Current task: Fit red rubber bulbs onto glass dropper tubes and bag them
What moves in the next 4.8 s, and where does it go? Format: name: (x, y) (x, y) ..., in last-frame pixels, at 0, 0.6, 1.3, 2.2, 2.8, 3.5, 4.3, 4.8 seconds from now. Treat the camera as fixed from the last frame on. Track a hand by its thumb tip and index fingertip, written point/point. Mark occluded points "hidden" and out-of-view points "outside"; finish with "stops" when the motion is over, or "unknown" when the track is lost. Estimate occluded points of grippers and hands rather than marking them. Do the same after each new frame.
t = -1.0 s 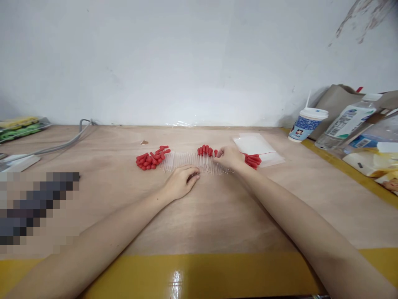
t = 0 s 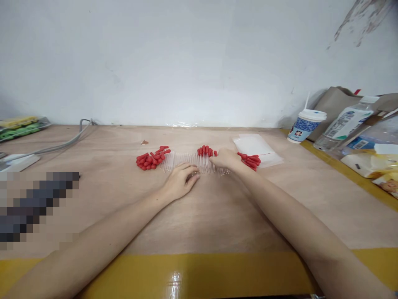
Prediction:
clear glass dropper tube: (216, 166) (214, 160) (212, 165) (205, 173) (206, 174) (206, 177) (208, 162) (210, 162)
red rubber bulb: (164, 148) (164, 144) (165, 140) (192, 173) (193, 175) (193, 178) (206, 149) (207, 149)
left hand: (197, 173)/(199, 172) (162, 146)/(161, 146) (165, 142)/(167, 141) (195, 176)/(196, 174) (198, 179)/(199, 176) (199, 182)/(199, 177) (194, 181)/(193, 182) (194, 181)/(193, 183)
right hand: (212, 159)/(216, 162) (220, 165)/(213, 160) (219, 167)/(214, 167) (211, 175)/(206, 174) (212, 175)/(208, 174) (208, 177)/(208, 181) (208, 155)/(212, 163) (222, 156)/(224, 157)

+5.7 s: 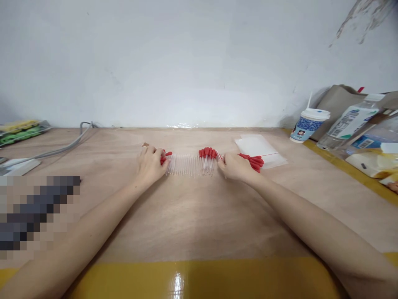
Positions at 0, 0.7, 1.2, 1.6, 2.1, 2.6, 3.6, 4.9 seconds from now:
clear glass dropper tube: (221, 159) (223, 166) (213, 176) (211, 178) (210, 182) (210, 180) (217, 173) (218, 162)
red rubber bulb: hidden hidden (199, 188) (196, 178) (198, 183) (196, 181) (204, 169) (219, 151)
left hand: (169, 159)/(165, 159) (169, 157)/(166, 158) (201, 192)/(203, 185) (199, 180)/(199, 181) (202, 185)/(203, 186) (202, 185)/(202, 184) (200, 182)/(198, 170) (199, 184)/(201, 180)
right hand: (221, 162)/(224, 167) (224, 171)/(226, 172) (219, 179)/(215, 178) (217, 181)/(214, 181) (214, 183)/(210, 185) (216, 182)/(213, 181) (220, 172)/(220, 176) (217, 164)/(224, 164)

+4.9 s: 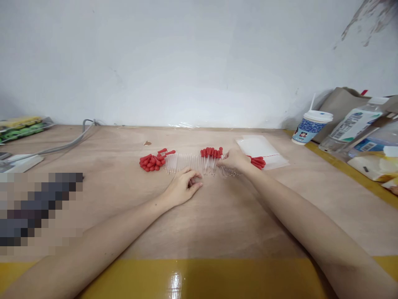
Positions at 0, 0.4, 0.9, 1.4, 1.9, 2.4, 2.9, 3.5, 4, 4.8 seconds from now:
clear glass dropper tube: hidden hidden hidden hidden hidden hidden (229, 176) (231, 181) (221, 170) (209, 179)
red rubber bulb: (171, 152) (171, 152) (171, 152) (171, 152) (171, 152) (171, 152) (171, 152) (172, 152) (184, 155) (197, 179)
right hand: (218, 164)/(226, 164) (213, 158)/(222, 165) (223, 167)/(226, 168) (220, 164)/(224, 163) (225, 170)/(226, 172) (218, 160)/(221, 162) (222, 169)/(228, 169) (233, 179)/(237, 186) (225, 175)/(220, 172) (215, 182)/(211, 181)

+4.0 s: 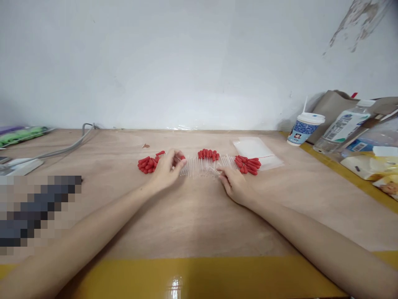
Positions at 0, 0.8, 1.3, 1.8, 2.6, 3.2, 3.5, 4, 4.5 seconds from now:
clear glass dropper tube: (218, 171) (205, 180) (205, 181) (207, 183) (209, 186) (224, 166) (218, 164) hidden hidden
red rubber bulb: (181, 157) (193, 181) (192, 180) (194, 184) (195, 187) (217, 155) (214, 153) hidden hidden
clear glass dropper tube: hidden hidden hidden hidden hidden hidden hidden (227, 174) (229, 183)
left hand: (184, 161)/(183, 159) (196, 181)/(195, 177) (197, 183)/(198, 182) (199, 186)/(201, 186) (201, 190)/(202, 187) (198, 187)/(200, 179) (198, 187)/(200, 184) (198, 187)/(201, 184) (185, 170)/(184, 172)
right hand: (221, 176)/(217, 173) (211, 183)/(207, 183) (211, 184)/(207, 185) (213, 183)/(209, 183) (210, 186)/(208, 190) (222, 164)/(225, 172) (214, 158)/(217, 164) (224, 168)/(228, 171) (230, 182)/(231, 184)

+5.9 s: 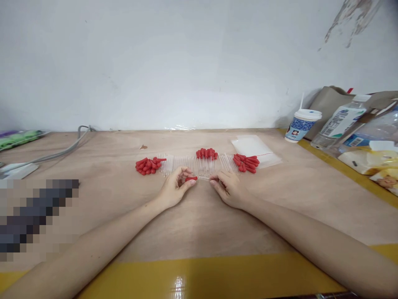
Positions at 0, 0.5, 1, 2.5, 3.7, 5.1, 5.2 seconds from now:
clear glass dropper tube: (208, 179) (206, 182) (207, 184) (222, 161) hidden hidden hidden
red rubber bulb: (192, 179) (193, 181) (193, 185) (218, 150) hidden hidden hidden
clear glass dropper tube: hidden hidden hidden hidden (221, 155) (206, 179) (206, 179)
red rubber bulb: (162, 159) (162, 159) (162, 159) (162, 159) (162, 159) (192, 179) (191, 179)
left hand: (194, 181)/(191, 175) (196, 185)/(198, 186) (199, 188)/(200, 188) (196, 186)/(199, 182) (196, 186)/(198, 186) (194, 182)/(197, 179) (193, 182)/(197, 180)
right hand: (213, 182)/(210, 182) (210, 184)/(207, 187) (214, 185)/(209, 186) (222, 156)/(227, 162) (220, 158)/(224, 163) (213, 182)/(209, 183) (212, 182)/(209, 183)

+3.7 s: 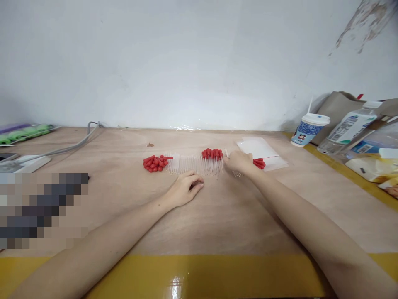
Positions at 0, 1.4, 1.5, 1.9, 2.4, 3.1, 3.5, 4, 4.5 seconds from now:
clear glass dropper tube: (227, 155) (212, 178) (212, 178) (212, 183) (212, 180) (211, 184) (212, 183) (216, 162) hidden
red rubber bulb: (169, 158) (198, 178) (198, 177) (200, 183) (200, 181) (199, 185) (200, 182) (214, 149) (215, 150)
right hand: (226, 159)/(230, 164) (219, 181)/(215, 182) (219, 182)/(215, 183) (217, 183)/(212, 186) (218, 183)/(213, 181) (215, 185)/(214, 187) (216, 183)/(216, 185) (216, 156)/(219, 162) (228, 162)/(232, 164)

